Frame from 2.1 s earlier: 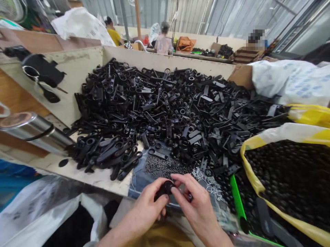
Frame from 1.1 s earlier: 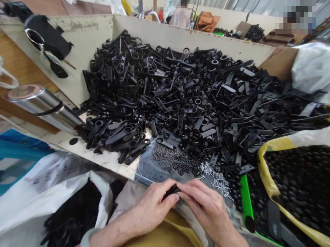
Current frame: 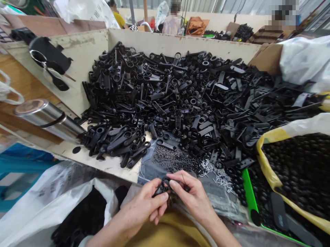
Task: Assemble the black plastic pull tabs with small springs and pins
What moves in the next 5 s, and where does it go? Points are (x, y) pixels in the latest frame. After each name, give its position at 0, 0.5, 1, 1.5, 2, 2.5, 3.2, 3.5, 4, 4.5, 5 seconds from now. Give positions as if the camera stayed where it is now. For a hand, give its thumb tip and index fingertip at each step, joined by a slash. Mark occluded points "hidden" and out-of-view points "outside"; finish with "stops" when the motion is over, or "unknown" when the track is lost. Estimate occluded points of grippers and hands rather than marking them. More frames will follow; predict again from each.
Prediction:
black plastic pull tab with ring end: (162, 188) (160, 177) (161, 180) (155, 174) (159, 176) (166, 178) (169, 182) (168, 180) (168, 178) (162, 172) (163, 173)
small silver metal pin: hidden hidden (168, 170) (169, 174) (171, 178) (177, 178) (174, 176) (172, 176) (171, 179) (165, 173) (167, 176)
left hand: (172, 193)/(168, 186) (159, 175)/(159, 180) (158, 179)/(162, 182) (169, 172)/(165, 179) (173, 176)/(167, 180) (179, 178)/(167, 181) (176, 191)/(174, 176) (171, 189)/(163, 172) (172, 187)/(166, 172) (167, 178)/(164, 168) (168, 177)/(165, 170)
right hand: (172, 181)/(166, 178) (180, 170)/(176, 174) (175, 171)/(173, 176) (171, 175)/(169, 178) (175, 180)/(171, 181) (181, 180)/(177, 179) (179, 178)/(175, 177) (177, 178)/(173, 178) (178, 180)/(171, 181) (175, 187)/(168, 173) (179, 181)/(168, 178)

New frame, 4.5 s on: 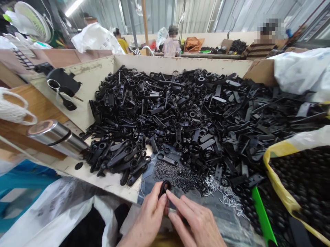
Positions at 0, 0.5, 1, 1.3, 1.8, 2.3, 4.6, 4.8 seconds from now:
black plastic pull tab with ring end: (164, 191) (165, 192) (165, 193) (166, 191) (151, 176) (168, 198) hidden (156, 183)
left hand: (169, 197)/(166, 185) (170, 197)/(168, 188) (168, 193)/(169, 191) (167, 193)/(168, 192) (160, 185)/(155, 173) (177, 193)/(175, 185) unknown
right hand: (177, 210)/(169, 193) (181, 202)/(170, 198) (179, 203)/(168, 198) (177, 205)/(169, 203) (193, 214)/(182, 204) (203, 198)/(188, 191) (185, 198)/(179, 180) (167, 195)/(167, 182)

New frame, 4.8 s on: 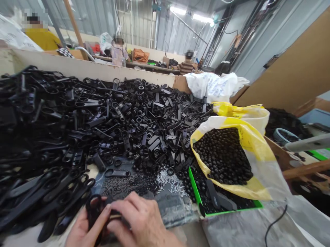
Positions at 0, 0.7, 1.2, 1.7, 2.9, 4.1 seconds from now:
black plastic pull tab with ring end: (95, 214) (114, 212) (111, 208) (130, 214) (131, 226) (130, 235)
left hand: (113, 206)/(104, 198) (108, 208)/(116, 191) (115, 203)/(121, 191) (125, 227)/(130, 199) (126, 240)/(129, 216) outside/(121, 231)
right hand: (112, 220)/(111, 204) (123, 227)/(115, 214) (120, 227)/(117, 212) (126, 214)/(137, 221) (128, 224)/(133, 231) (121, 241)/(126, 246)

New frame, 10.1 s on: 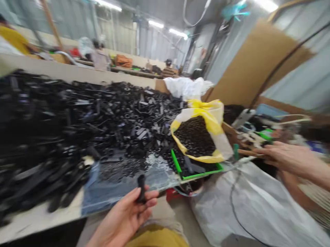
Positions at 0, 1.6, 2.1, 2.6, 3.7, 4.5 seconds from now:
black plastic pull tab with ring end: hidden (106, 162) (108, 161) (97, 181) (125, 189) (129, 202)
small black plastic ring: hidden (107, 155) (107, 155) (108, 156) (129, 186) hidden
left hand: (141, 195)/(146, 192) (37, 172)/(42, 166) (99, 168)/(103, 172) (103, 164)/(104, 168) (130, 196)/(132, 183) (133, 208)/(138, 199)

